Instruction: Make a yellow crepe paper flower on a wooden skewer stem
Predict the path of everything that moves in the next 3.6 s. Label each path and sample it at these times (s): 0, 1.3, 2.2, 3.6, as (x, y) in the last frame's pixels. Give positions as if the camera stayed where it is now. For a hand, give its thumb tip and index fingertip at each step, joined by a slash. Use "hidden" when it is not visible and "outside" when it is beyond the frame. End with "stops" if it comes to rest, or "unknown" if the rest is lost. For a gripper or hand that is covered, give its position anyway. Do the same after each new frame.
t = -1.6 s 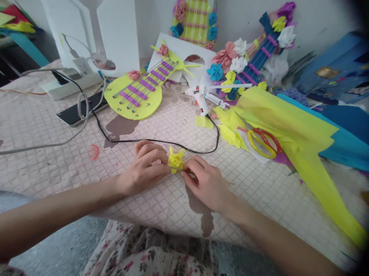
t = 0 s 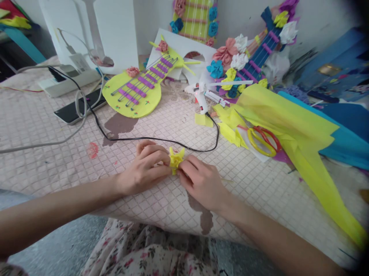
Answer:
left hand: (170, 171)/(170, 173) (172, 170)/(173, 169) (172, 171)/(176, 171) (173, 172)/(177, 171)

